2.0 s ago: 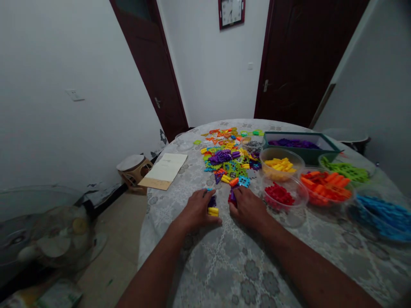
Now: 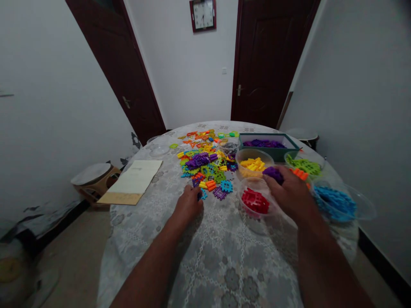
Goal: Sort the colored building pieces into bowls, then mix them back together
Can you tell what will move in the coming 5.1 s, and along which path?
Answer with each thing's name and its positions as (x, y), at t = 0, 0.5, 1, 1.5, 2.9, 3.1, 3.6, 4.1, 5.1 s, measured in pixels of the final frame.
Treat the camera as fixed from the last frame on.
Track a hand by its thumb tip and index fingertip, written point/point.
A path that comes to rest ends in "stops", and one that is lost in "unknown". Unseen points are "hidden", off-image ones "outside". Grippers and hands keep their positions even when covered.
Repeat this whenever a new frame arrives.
yellow ribbed block: hidden hidden (194, 209) (190, 225) (186, 200) (187, 201) (191, 208) (250, 153) hidden
bunch of purple building pieces: (273, 175) (263, 205) (263, 200) (202, 210) (238, 143) hidden hidden hidden hidden
purple building piece: (196, 182) (194, 187) (191, 193) (197, 210) hidden hidden hidden hidden hidden
left hand: (199, 201)/(202, 196) (201, 205)/(201, 189) (201, 198)/(198, 179) (198, 223)/(211, 189) (186, 184)/(195, 183) (186, 182)/(197, 183) (184, 181)/(199, 183) (200, 193)/(193, 181) (211, 200)/(193, 177)
right hand: (267, 176)/(267, 175) (262, 211)/(260, 205) (252, 202)/(254, 198) (206, 215)/(189, 204) (235, 146)/(234, 142) (203, 190)/(194, 183) (191, 215)/(189, 205) (247, 156)/(250, 143) (216, 171)/(228, 166)

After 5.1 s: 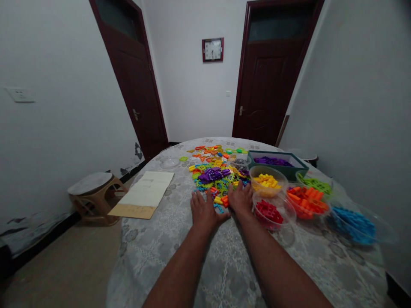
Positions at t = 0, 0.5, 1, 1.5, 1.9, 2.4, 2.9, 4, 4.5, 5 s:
blue toothed square piece: hidden hidden hidden hidden hidden hidden hidden (210, 190) (202, 199) (205, 201)
left hand: (228, 216)/(208, 191) (226, 209)/(212, 185) (224, 207)/(212, 186) (220, 204)/(215, 188) (219, 206)/(217, 191) (224, 201)/(219, 190) (220, 188)/(220, 186) (204, 186)/(211, 187) (201, 190)/(204, 183) unknown
right hand: (232, 186)/(242, 182) (227, 186)/(229, 185) (226, 187)/(228, 187) (224, 187)/(227, 186) (222, 188)/(222, 190) (225, 186)/(222, 188) (227, 185)/(224, 185) (213, 194)/(211, 189) (217, 198)/(212, 186) (219, 195)/(214, 183)

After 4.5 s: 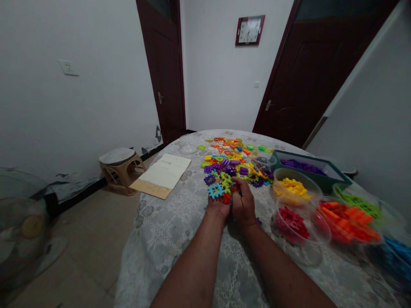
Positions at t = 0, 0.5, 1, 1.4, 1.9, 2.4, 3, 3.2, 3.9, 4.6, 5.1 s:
blue toothed square piece: (216, 191) (220, 193) (225, 196) (227, 213) (232, 232) (238, 222) outside outside hidden hidden hidden
red ribbed block: hidden hidden hidden (235, 185) (232, 183) (233, 178) (239, 180) (239, 181) (238, 182) (248, 186) (290, 196)
right hand: (235, 193)/(231, 180) (237, 190)/(233, 177) (236, 190)/(231, 178) (243, 186)/(238, 176) (237, 229)/(232, 220) (243, 228)/(239, 226) outside outside (288, 217)/(275, 199) (248, 189)/(246, 182) (292, 202)/(287, 194)

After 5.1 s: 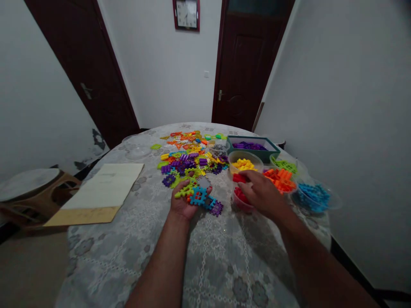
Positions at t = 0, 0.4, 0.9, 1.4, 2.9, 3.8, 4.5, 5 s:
blue toothed square piece: (198, 197) (203, 200) (205, 202) (204, 203) (204, 200) (204, 201) (205, 203) (200, 202)
gray building piece: (204, 182) (208, 183) (213, 185) (228, 137) hidden hidden hidden hidden
green toothed piece: (185, 192) (189, 195) (191, 195) (191, 196) (194, 193) (212, 167) (272, 162) hidden
left hand: (192, 182)/(191, 171) (196, 183)/(198, 173) (199, 184)/(202, 174) (198, 185)/(202, 174) (201, 184)/(204, 175) (196, 179)/(205, 179) stops
right hand: (241, 183)/(237, 176) (232, 184)/(225, 175) (219, 181)/(214, 179) (229, 140)/(225, 137) (282, 153)/(280, 148) (218, 169)/(216, 168) (262, 162)/(259, 159) (205, 202)/(199, 197)

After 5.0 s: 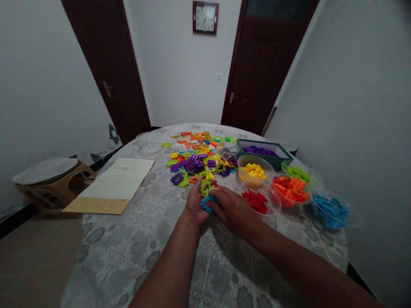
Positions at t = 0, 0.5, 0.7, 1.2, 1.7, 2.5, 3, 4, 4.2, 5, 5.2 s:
blue toothed square piece: (208, 204) (292, 182) (331, 194) hidden hidden hidden hidden hidden hidden hidden hidden
green toothed square piece: (207, 190) (211, 193) (211, 192) (209, 193) (214, 195) (270, 160) hidden hidden hidden hidden hidden
green toothed piece: hidden (208, 176) (207, 176) (206, 176) (208, 185) (210, 182) (215, 189) (305, 159) hidden hidden hidden
orange ribbed block: (220, 191) (219, 189) (219, 189) (217, 190) (221, 191) (219, 193) (225, 199) (228, 202) (228, 203) (231, 200) (268, 182)
orange ribbed block: hidden (208, 202) (209, 202) (206, 203) (210, 205) (209, 203) (213, 207) (215, 212) (215, 213) (214, 210) (213, 207)
small yellow block: hidden hidden hidden hidden hidden hidden hidden (220, 205) (220, 206) (223, 203) (226, 197)
left hand: (203, 178)/(214, 182) (203, 178)/(216, 179) (203, 177)/(215, 178) (203, 178)/(214, 178) (204, 179)/(218, 182) (205, 178)/(218, 182) (209, 178)/(226, 186) (224, 198)/(224, 182) (225, 197)/(228, 185) (225, 195)/(227, 185) (221, 193)/(223, 187)
right hand: (213, 204)/(207, 198) (301, 184)/(297, 174) (341, 194)/(338, 186) (359, 210)/(343, 202) (243, 203)/(236, 192) (280, 165)/(275, 163) (277, 167)/(274, 166) (311, 160)/(309, 158) (309, 162)/(304, 159) (237, 202)/(233, 198) (273, 181)/(268, 179)

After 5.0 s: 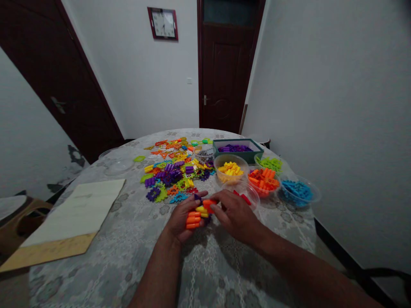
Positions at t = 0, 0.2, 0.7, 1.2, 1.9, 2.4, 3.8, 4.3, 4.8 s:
orange ribbed block: (209, 205) (240, 180) (254, 179) hidden hidden hidden hidden hidden hidden
orange ribbed block: (193, 220) (192, 217) (193, 217) (193, 217) (194, 220) (191, 217) (256, 174) hidden hidden
small yellow block: (202, 210) (205, 203) (201, 206) (200, 204) (215, 182) (224, 170) hidden hidden hidden
small purple piece: (198, 198) (197, 196) (195, 195) (196, 196) (200, 203) (220, 164) hidden (222, 164) hidden
left hand: (202, 202)/(205, 191) (199, 200)/(202, 193) (199, 201)/(199, 193) (198, 198)/(201, 195) (195, 194)/(204, 191) (190, 190)/(199, 191) (183, 187)/(189, 187) (184, 190)/(185, 193) (185, 192)/(186, 195)
right hand: (213, 207)/(209, 204) (243, 178)/(240, 177) (252, 176)/(248, 173) (203, 206)/(199, 204) (202, 196)/(196, 195) (221, 161)/(218, 158) (252, 178)/(252, 173) (244, 162)/(242, 164) (217, 165)/(217, 160)

